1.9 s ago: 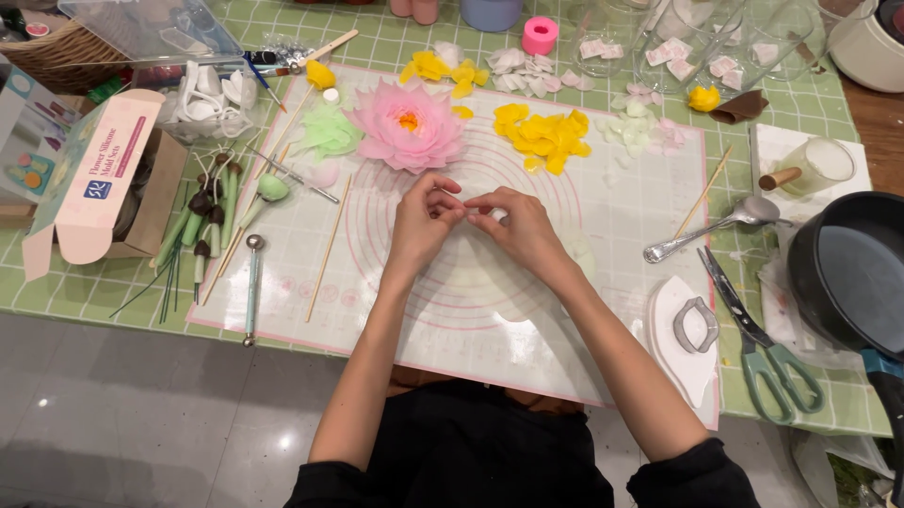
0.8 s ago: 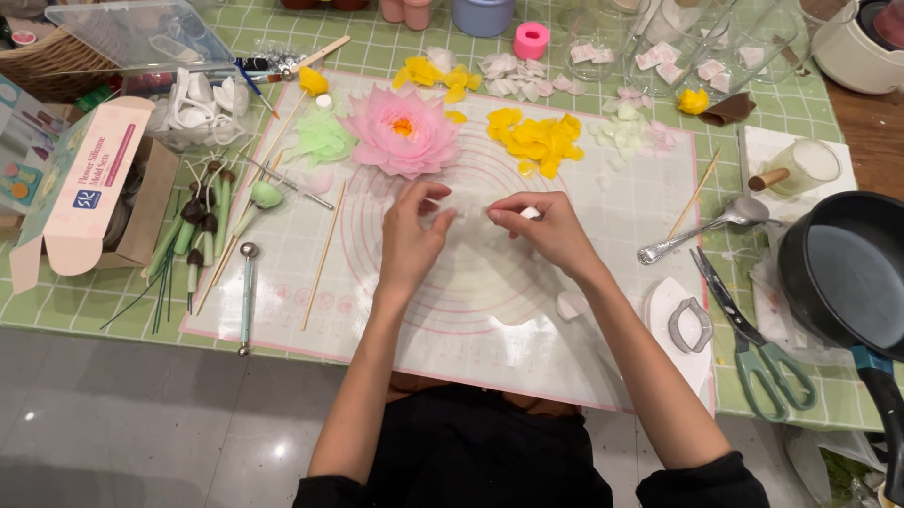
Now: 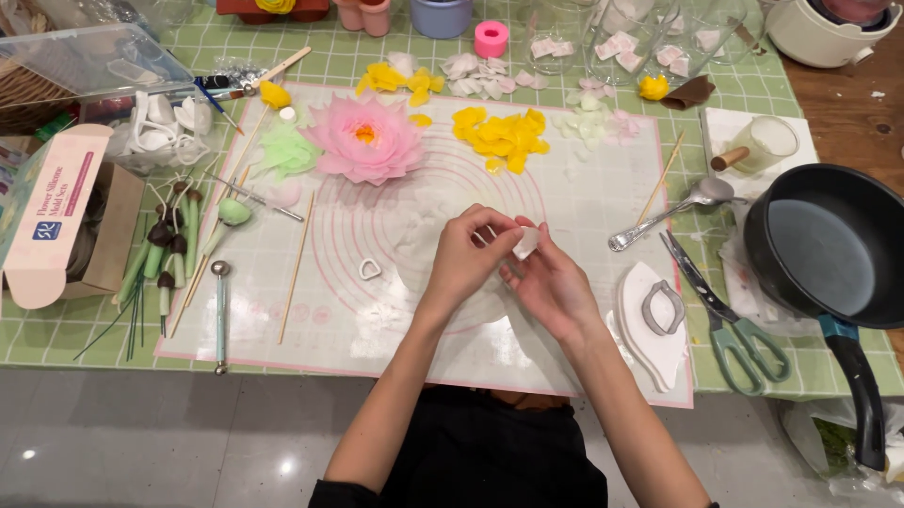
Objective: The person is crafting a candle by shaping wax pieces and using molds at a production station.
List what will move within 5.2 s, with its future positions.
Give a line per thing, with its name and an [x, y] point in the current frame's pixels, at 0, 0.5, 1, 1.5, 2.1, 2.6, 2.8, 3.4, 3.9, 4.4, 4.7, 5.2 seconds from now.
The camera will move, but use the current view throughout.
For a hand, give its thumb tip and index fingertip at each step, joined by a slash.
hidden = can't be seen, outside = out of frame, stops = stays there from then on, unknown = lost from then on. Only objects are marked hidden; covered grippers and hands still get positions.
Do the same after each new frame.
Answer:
white concave petal mold half: [527, 241] [530, 242] [552, 244] [609, 253] [572, 262] [578, 261] [574, 265] [574, 265] [582, 270] [591, 261] [603, 265] [606, 268]
white convex petal mold half: [542, 300] [542, 300] [542, 300] [545, 299] [569, 260] [578, 259] [573, 263] [575, 263] [581, 269] [548, 252] [553, 301] [560, 303]
thin translucent wax petal: [521, 240] [529, 240] [552, 243] [609, 251] hidden hidden hidden hidden hidden [591, 260] [603, 264] [604, 263]
left hand: [519, 234]/[516, 234] [521, 236]/[514, 237] [523, 223]/[523, 221] [536, 319]/[554, 284] [563, 283]/[579, 216] [578, 280]/[565, 225] [572, 266]/[574, 249] [562, 259]/[568, 254] [576, 287]/[584, 252] [550, 265]/[541, 232] [561, 298]/[558, 261] [597, 264]/[590, 257]
right hand: [545, 226]/[510, 222] [549, 232]/[519, 223] [575, 237]/[547, 229] [639, 249]/[609, 236] [600, 256]/[568, 241] [591, 264]/[570, 243] [578, 266]/[566, 249] [570, 263]/[562, 253] [599, 257]/[581, 239] [613, 263]/[586, 247] [631, 264]/[601, 249] [626, 267]/[606, 260]

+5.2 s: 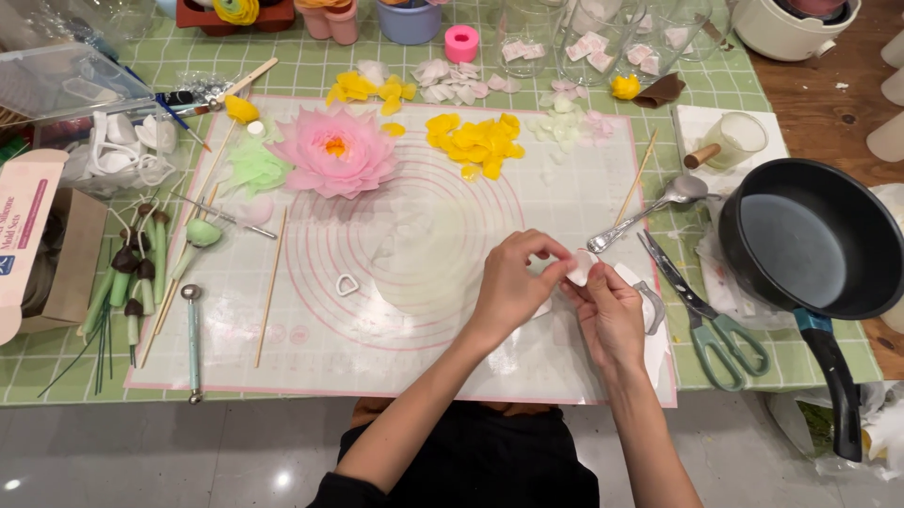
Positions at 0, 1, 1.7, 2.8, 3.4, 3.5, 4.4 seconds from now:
small white petal cutter: [346, 285] hidden [376, 292] [380, 291] stops
white concave petal mold half: [581, 268] [580, 272] [431, 293] hidden hidden hidden [425, 285]
left hand: [570, 266]/[562, 259] [372, 286]/[365, 266] [380, 305]/[373, 282] [374, 299]/[373, 294] [372, 301]/[371, 291] [373, 297]/[373, 287] [392, 293]/[382, 282]
right hand: [600, 266]/[580, 260] [606, 260]/[580, 250] [401, 299]/[391, 277] [389, 297]/[385, 287] [386, 299]/[387, 288] [386, 299]/[385, 289] [395, 310]/[389, 275]

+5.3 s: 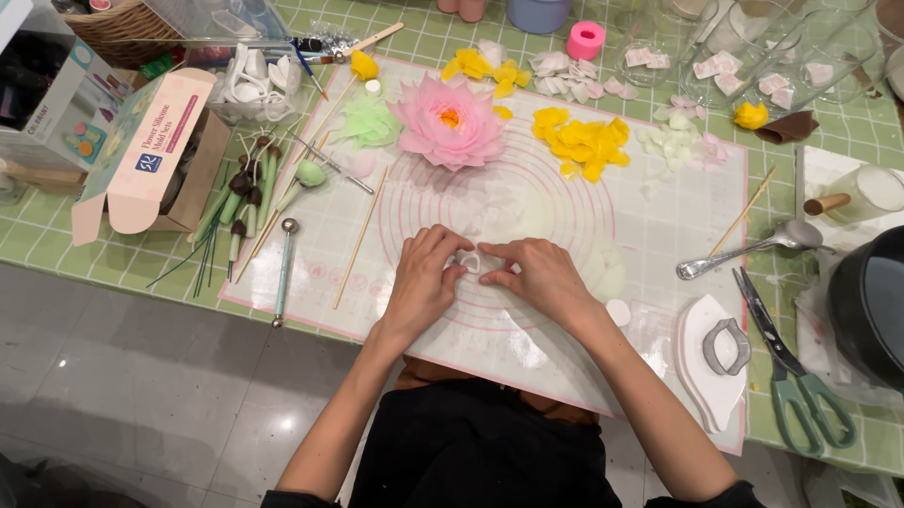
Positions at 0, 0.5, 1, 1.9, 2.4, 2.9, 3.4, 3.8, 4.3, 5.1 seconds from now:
small white petal cutter: [470, 261] [473, 262] [476, 263] [473, 261] [472, 260] [474, 259] [469, 261] [483, 254] [499, 242] [552, 274]
white concave petal mold half: [516, 268] [511, 264] [514, 263] [513, 266] [513, 263] [513, 263] [512, 268] [530, 261] [548, 251] [609, 298]
thin translucent wax petal: hidden hidden hidden hidden hidden hidden hidden hidden [499, 242] [552, 274]
left hand: [464, 270]/[470, 250] [464, 274]/[457, 237] [470, 265]/[465, 229] [470, 270]/[465, 236] [479, 275]/[465, 226] [468, 274]/[469, 235] [458, 247]/[464, 241] [474, 262]/[463, 222] [460, 242]/[454, 218] [549, 274]/[553, 266]
right hand: [481, 282]/[482, 249] [475, 272]/[485, 262] [479, 272]/[486, 261] [477, 268]/[483, 261] [479, 265]/[482, 260] [479, 261]/[482, 257] [475, 267]/[478, 258] [490, 251]/[487, 252] [508, 242]/[500, 246] [565, 281]/[556, 258]

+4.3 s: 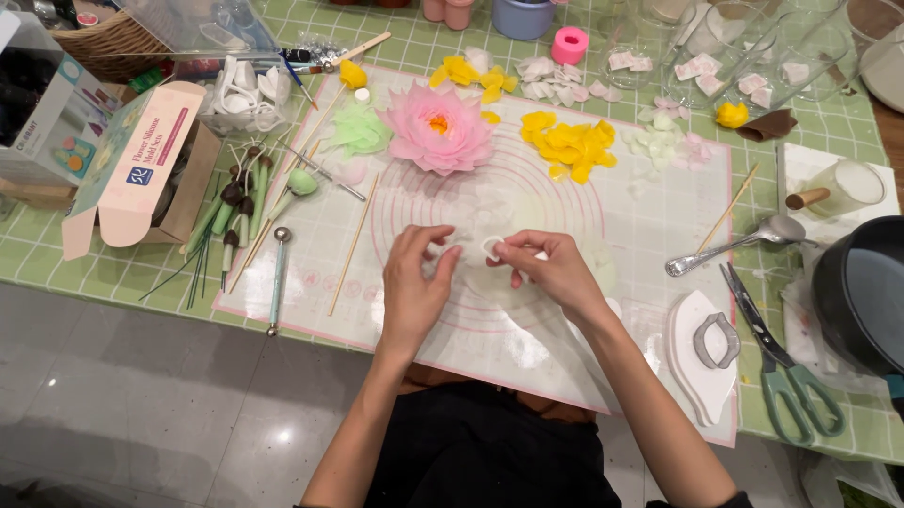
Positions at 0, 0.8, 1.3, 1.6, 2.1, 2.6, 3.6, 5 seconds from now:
small white petal cutter: [493, 248] [546, 278] [578, 287] [576, 285] [556, 279] [560, 282] [568, 307] hidden
white concave petal mold half: [541, 255] [601, 299] [630, 306] [627, 305] [612, 300] [618, 301] [633, 312] [621, 279]
thin translucent wax petal: [493, 248] [546, 278] [577, 287] [575, 285] [572, 285] [568, 284] [609, 275] [623, 277]
left hand: [455, 249]/[449, 227] [543, 278]/[547, 271] [574, 283]/[576, 280] [574, 283]/[572, 279] [555, 280]/[556, 274] [560, 281]/[555, 277] [555, 299]/[564, 289] [623, 265]/[623, 252]
right hand: [501, 248]/[494, 253] [559, 284]/[549, 262] [585, 291]/[578, 269] [583, 292]/[577, 269] [567, 288]/[558, 271] [577, 288]/[568, 286] [627, 280]/[612, 275] [644, 279]/[619, 254]

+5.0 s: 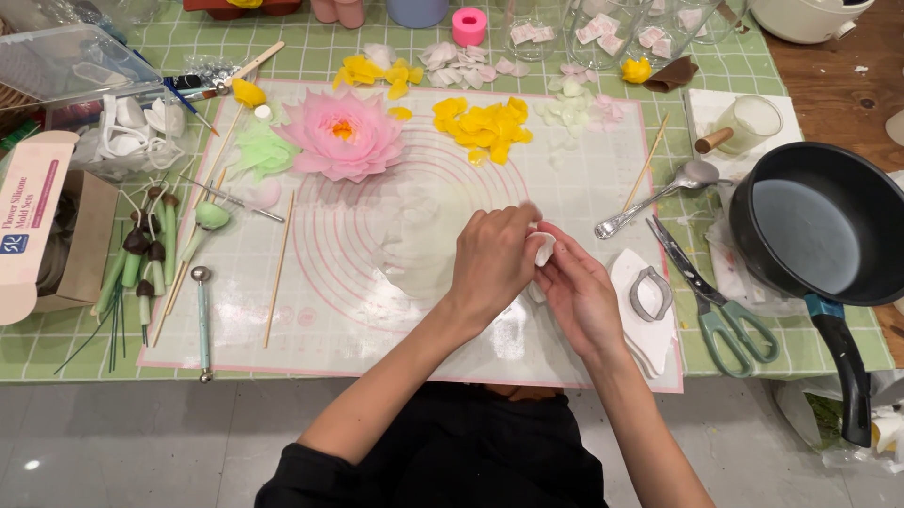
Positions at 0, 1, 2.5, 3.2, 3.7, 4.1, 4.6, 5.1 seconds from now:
white concave petal mold half: [544, 248] [602, 242] [566, 255] [583, 254] [606, 247] [600, 256] [601, 251] [609, 249]
white convex petal mold half: [537, 292] [545, 289] [566, 253] [580, 254] [554, 268] [557, 294] stops
thin translucent wax petal: [542, 247] [603, 241] hidden hidden [606, 246] [594, 254] [598, 156] hidden
left hand: [538, 236]/[536, 223] [539, 305]/[551, 280] [565, 254]/[569, 241] [575, 277]/[589, 231] [557, 290]/[557, 256] [580, 256]/[581, 233] [587, 172]/[586, 151] [510, 307]/[503, 281]
right hand: [563, 244]/[538, 224] [629, 243]/[605, 224] [573, 262]/[571, 243] [602, 244]/[584, 224] [622, 248]/[605, 228] [619, 258]/[602, 239] [613, 254]/[603, 235] [632, 244]/[613, 222]

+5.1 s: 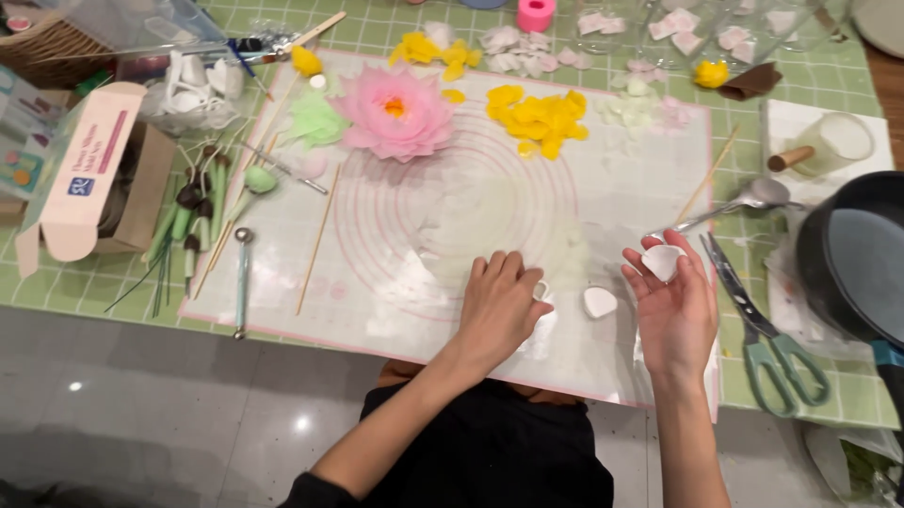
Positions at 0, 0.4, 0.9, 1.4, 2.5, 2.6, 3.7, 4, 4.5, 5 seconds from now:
small white petal cutter: [541, 291] [457, 237] [440, 229] [443, 225] [449, 227] [449, 227] [451, 231] [442, 226] [471, 217] [562, 254]
white concave petal mold half: [661, 261] [579, 251] [489, 240] hidden hidden hidden [494, 233] [495, 234] [528, 240] [611, 276]
left hand: [546, 308]/[541, 281] [463, 254]/[455, 226] [449, 244]/[442, 217] [450, 239]/[442, 213] [450, 235]/[443, 221] [450, 235]/[444, 222] [449, 246]/[448, 226] [452, 233]/[443, 207] [468, 221]/[472, 203] [556, 250]/[560, 245]
right hand: [688, 260]/[669, 233] [597, 248]/[586, 261] [462, 239]/[455, 220] [456, 231]/[458, 229] [458, 234]/[463, 233] [457, 233]/[462, 233] [473, 240]/[463, 218] [470, 242]/[461, 218] [486, 243]/[480, 207] [573, 266]/[565, 239]

